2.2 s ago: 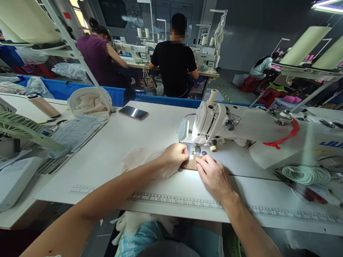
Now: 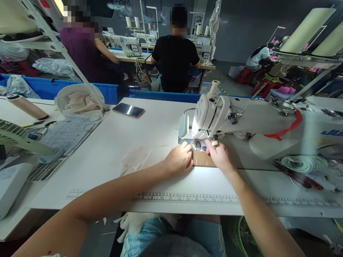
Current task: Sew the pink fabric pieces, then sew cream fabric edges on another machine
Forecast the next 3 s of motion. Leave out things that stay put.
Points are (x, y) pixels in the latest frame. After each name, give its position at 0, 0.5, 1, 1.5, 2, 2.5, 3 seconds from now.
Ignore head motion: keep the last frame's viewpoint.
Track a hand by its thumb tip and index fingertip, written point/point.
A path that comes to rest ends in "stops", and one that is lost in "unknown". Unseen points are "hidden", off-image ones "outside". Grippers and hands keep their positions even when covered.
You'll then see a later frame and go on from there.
sheer pale pink fabric piece: (145, 158) (144, 158) (160, 160) (143, 202) (154, 219) (149, 218) (141, 231)
stack of pale pink-cream fabric pieces: (147, 221) (147, 221) (147, 221) (147, 221) (147, 221) (138, 226) (137, 235)
left hand: (192, 158)/(189, 159) (191, 154)/(189, 156) (178, 140)/(178, 139) (133, 193)/(126, 193) (134, 218)/(127, 220) (138, 227)/(136, 218) (134, 238)/(127, 241)
right hand: (207, 140)/(207, 151) (206, 141)/(208, 154) (196, 156)/(192, 153) (176, 224)/(175, 227) (181, 214)/(183, 216) (172, 225)/(171, 220) (154, 233)/(149, 219)

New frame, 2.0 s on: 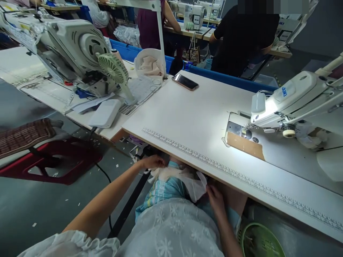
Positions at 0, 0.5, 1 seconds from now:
sheer pale pink fabric piece: (182, 177) (177, 175) (173, 179)
stack of pale pink-cream fabric pieces: (166, 173) (165, 177) (166, 182)
left hand: (169, 168)/(163, 168) (168, 176)/(167, 170) (167, 181)/(163, 181)
right hand: (206, 185)/(204, 188) (196, 189)/(193, 186) (183, 186)/(181, 175)

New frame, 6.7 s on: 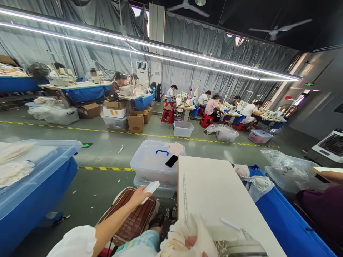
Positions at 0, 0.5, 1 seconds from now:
white power bank: (151, 189) (163, 153) (172, 142)
left hand: (150, 193)/(148, 187) (161, 157)/(160, 153) (190, 152)/(190, 157)

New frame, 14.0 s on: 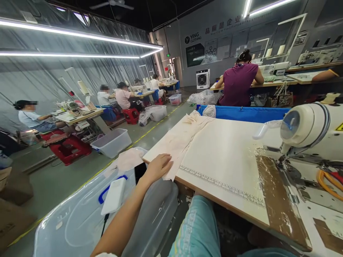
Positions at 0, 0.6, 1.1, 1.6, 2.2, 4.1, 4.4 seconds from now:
curved cream fabric piece: hidden hidden hidden (181, 160) (248, 239) (294, 226) (296, 225)
metal tweezers: hidden hidden hidden (305, 214) (259, 194) hidden hidden
left hand: (172, 162)/(172, 160) (175, 154)/(174, 155) (180, 148)/(179, 149) (185, 144)/(186, 147) (250, 207)/(249, 208) (284, 195)/(280, 174) (287, 192)/(282, 172)

